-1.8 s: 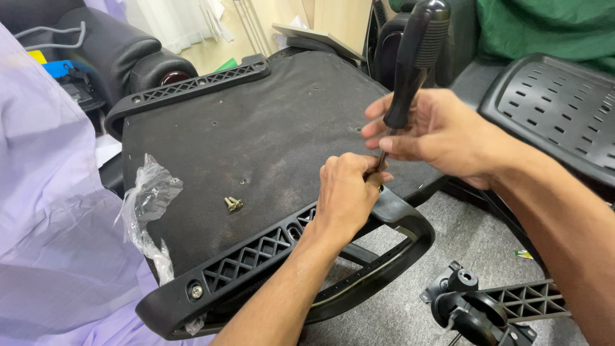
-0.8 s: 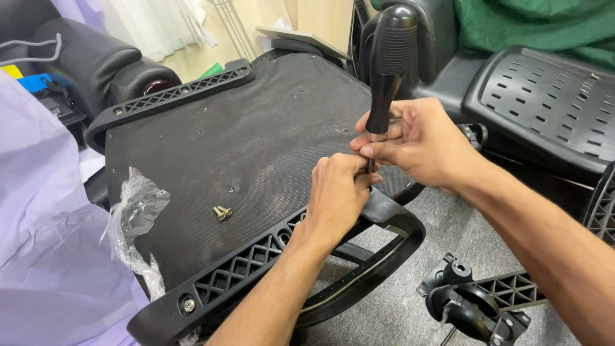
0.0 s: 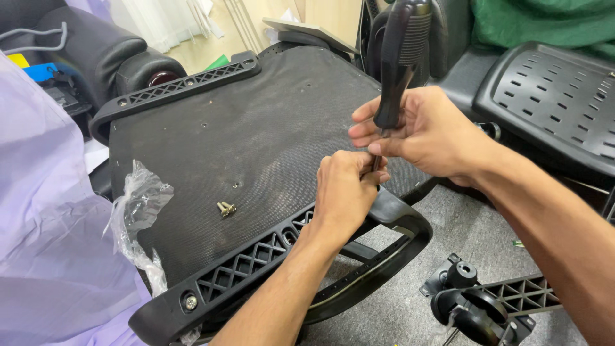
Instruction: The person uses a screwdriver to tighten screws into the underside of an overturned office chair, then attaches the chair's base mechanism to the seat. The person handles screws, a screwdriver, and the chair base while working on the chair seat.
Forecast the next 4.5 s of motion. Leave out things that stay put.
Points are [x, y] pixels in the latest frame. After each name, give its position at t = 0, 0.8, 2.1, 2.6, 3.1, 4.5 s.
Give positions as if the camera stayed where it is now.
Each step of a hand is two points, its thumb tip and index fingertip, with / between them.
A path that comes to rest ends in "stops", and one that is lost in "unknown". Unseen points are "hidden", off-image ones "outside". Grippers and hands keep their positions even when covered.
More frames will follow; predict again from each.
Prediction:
black-handled screwdriver: [392, 94] [379, 96] [392, 97] [379, 97] [395, 96] [389, 95]
right hand: [372, 146]/[357, 119] [364, 146]/[376, 133] [375, 142]/[361, 114] [364, 139]/[374, 117] [374, 143]/[362, 117] [367, 139]/[373, 113]

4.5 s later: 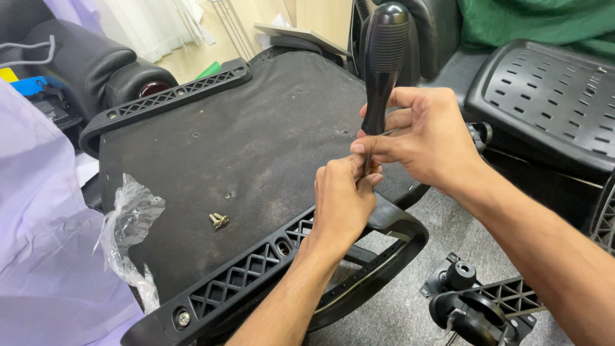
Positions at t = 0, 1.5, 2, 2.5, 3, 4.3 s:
right hand: [357, 143]/[362, 116] [364, 144]/[350, 106] [359, 141]/[366, 115] [357, 142]/[360, 104] [357, 131]/[349, 108] [365, 132]/[355, 107]

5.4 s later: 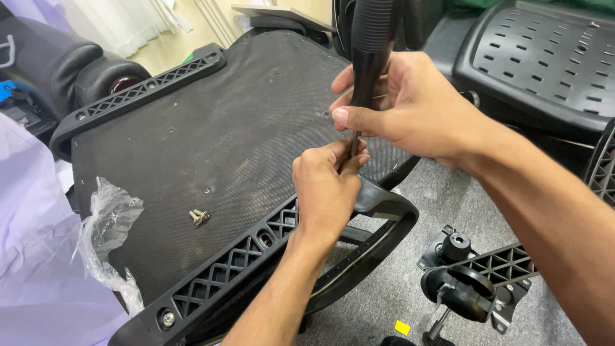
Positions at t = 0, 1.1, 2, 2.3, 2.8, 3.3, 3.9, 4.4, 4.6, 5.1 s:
black-handled screwdriver: [365, 79] [351, 80] [345, 80] [349, 79] [354, 79] [374, 71] [381, 68] [378, 61] [372, 61] [368, 67]
left hand: [364, 152]/[361, 144] [358, 153]/[360, 148] [360, 155]/[364, 149] [359, 155]/[365, 148] [365, 156]/[365, 149] [359, 182]/[356, 162] [353, 176]/[349, 171] [362, 147]/[351, 124] [359, 146]/[356, 129] [360, 151]/[354, 134]
right hand: [340, 123]/[341, 95] [337, 119]/[329, 96] [337, 132]/[333, 103] [339, 126]/[322, 85] [335, 125]/[337, 93] [351, 106]/[358, 76] [357, 92]/[362, 63] [350, 85]/[360, 56] [346, 94]/[355, 63] [350, 104]/[346, 72]

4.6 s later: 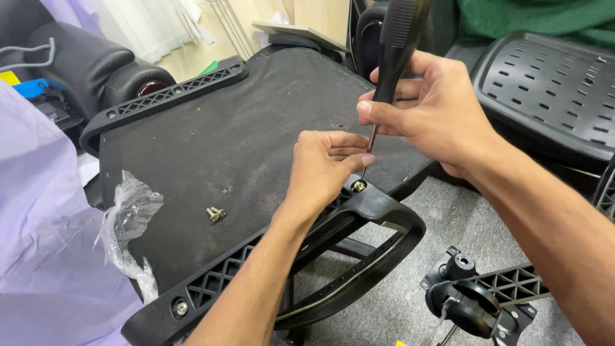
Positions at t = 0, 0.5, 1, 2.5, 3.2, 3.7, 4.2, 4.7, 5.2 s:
black-handled screwdriver: [387, 79] [383, 84] [374, 86] [372, 89] [369, 91] [366, 96] [359, 95] [359, 98] [366, 95]
left hand: [370, 157]/[368, 141] [372, 162]/[367, 146] [377, 161]/[372, 149] [374, 158]/[372, 151] [374, 158]/[376, 152] [371, 157]/[377, 149] [372, 152]/[371, 146] [371, 156]/[375, 149] [370, 156]/[381, 148]
right hand: [362, 108]/[372, 80] [365, 118]/[362, 88] [361, 121]/[353, 92] [352, 121]/[344, 84] [350, 119]/[347, 93] [353, 128]/[360, 92] [358, 121]/[343, 88] [352, 130]/[355, 94] [359, 121]/[347, 98]

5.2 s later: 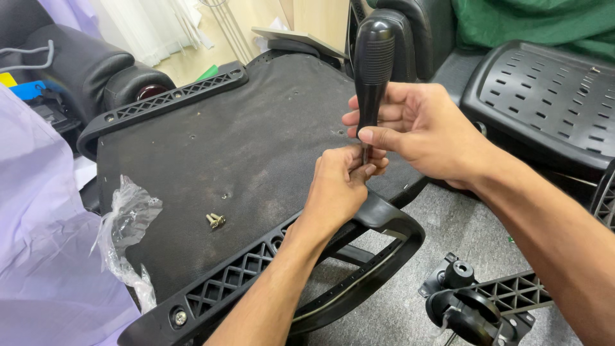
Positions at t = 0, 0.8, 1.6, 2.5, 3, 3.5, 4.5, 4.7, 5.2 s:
right hand: [363, 132]/[351, 108] [362, 131]/[355, 103] [357, 138]/[351, 113] [356, 138]/[367, 112] [357, 134]/[346, 93] [358, 146]/[363, 118] [359, 140]/[353, 114] [357, 143]/[363, 116] [360, 135]/[346, 103]

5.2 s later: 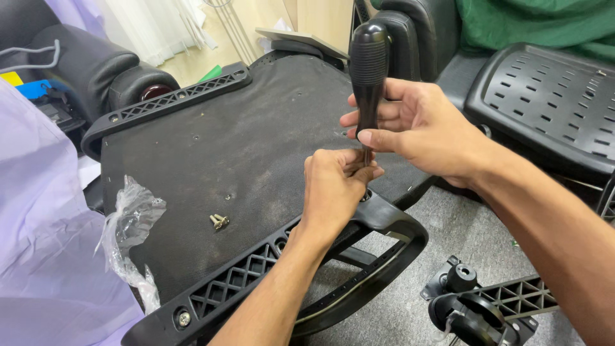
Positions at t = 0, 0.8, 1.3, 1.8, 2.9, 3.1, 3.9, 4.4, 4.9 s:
black-handled screwdriver: [367, 108] [382, 110] [365, 109] [375, 112] [371, 110] [368, 110] [377, 111] [369, 106] [375, 109]
left hand: [377, 166]/[378, 158] [373, 173]/[381, 172] [379, 167]/[378, 160] [373, 171]/[380, 163] [376, 168]/[376, 167] [377, 164]/[377, 162] [374, 168]/[381, 165] [371, 165]/[372, 157] [371, 169]/[381, 162]
right hand: [363, 136]/[348, 103] [365, 141]/[381, 110] [365, 137]/[345, 107] [364, 143]/[365, 112] [358, 143]/[356, 117] [356, 144]/[352, 116] [357, 146]/[363, 124] [370, 135]/[348, 110] [367, 141]/[366, 113]

